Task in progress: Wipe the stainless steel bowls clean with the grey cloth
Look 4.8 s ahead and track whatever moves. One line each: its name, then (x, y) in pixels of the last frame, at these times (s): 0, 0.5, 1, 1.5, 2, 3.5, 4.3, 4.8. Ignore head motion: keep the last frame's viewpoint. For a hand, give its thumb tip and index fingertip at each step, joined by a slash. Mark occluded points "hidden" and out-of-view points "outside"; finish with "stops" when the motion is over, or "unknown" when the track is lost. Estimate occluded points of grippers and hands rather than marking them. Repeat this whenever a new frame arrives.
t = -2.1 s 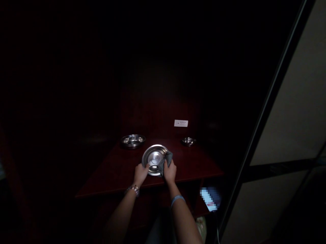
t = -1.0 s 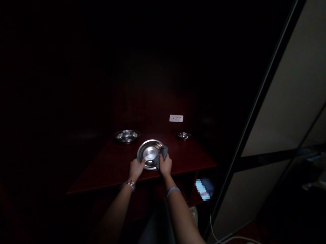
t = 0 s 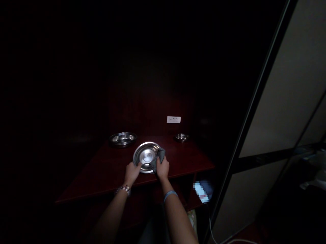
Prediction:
stainless steel bowl: (147, 157) (148, 158) (149, 157) (148, 158) (148, 157) (151, 154) (158, 157) (157, 157)
grey cloth: (158, 158) (160, 158) (160, 158) (159, 157) (160, 157) (162, 157) (167, 152) (159, 143)
right hand: (159, 158)/(159, 158) (159, 158)/(159, 158) (160, 158)/(161, 158) (160, 158)/(160, 158) (160, 158)/(160, 158) (162, 158)/(163, 155) (166, 151)/(170, 152) (159, 146)/(161, 143)

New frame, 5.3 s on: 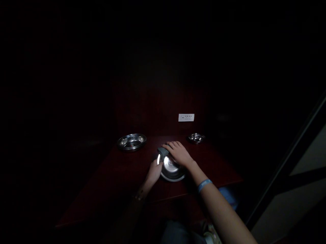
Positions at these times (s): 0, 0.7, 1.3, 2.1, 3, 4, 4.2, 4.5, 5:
stainless steel bowl: (172, 165) (164, 155) (168, 156) (167, 157) (164, 156) (170, 159) (174, 164) (174, 160) (178, 155)
grey cloth: (163, 151) (174, 159) (179, 160) (179, 160) (176, 161) (181, 156) (185, 158) stops
right hand: (169, 155)/(162, 146) (170, 158)/(170, 159) (175, 161)/(173, 161) (178, 160)/(177, 161) (168, 164)/(174, 157) (177, 156)/(180, 157) (180, 157)/(184, 158) (181, 156)/(182, 156) (183, 155)/(181, 155)

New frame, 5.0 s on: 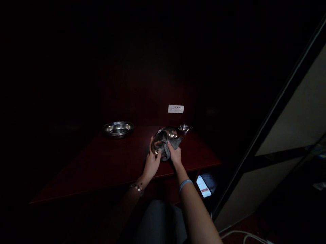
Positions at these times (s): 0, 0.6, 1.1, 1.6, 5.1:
stainless steel bowl: (165, 142) (160, 148) (163, 144) (161, 148) (155, 145)
left hand: (161, 151)/(153, 138) (154, 148)/(154, 138) (164, 155)/(164, 148) (156, 154)/(156, 147) (150, 150)/(151, 149)

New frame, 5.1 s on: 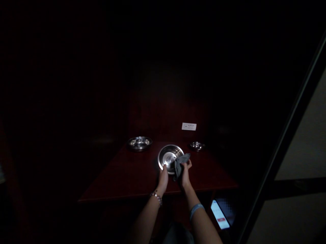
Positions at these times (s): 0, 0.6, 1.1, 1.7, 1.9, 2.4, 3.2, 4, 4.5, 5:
left hand: (166, 164)/(167, 163) (166, 163)/(164, 158) (170, 166)/(170, 163) (166, 165)/(165, 164) (166, 163)/(165, 163) (173, 164)/(170, 159) (170, 164)/(169, 160) (172, 165)/(171, 161) (169, 164)/(170, 163) unknown
right hand: (183, 163)/(188, 160) (175, 165)/(181, 163) unknown

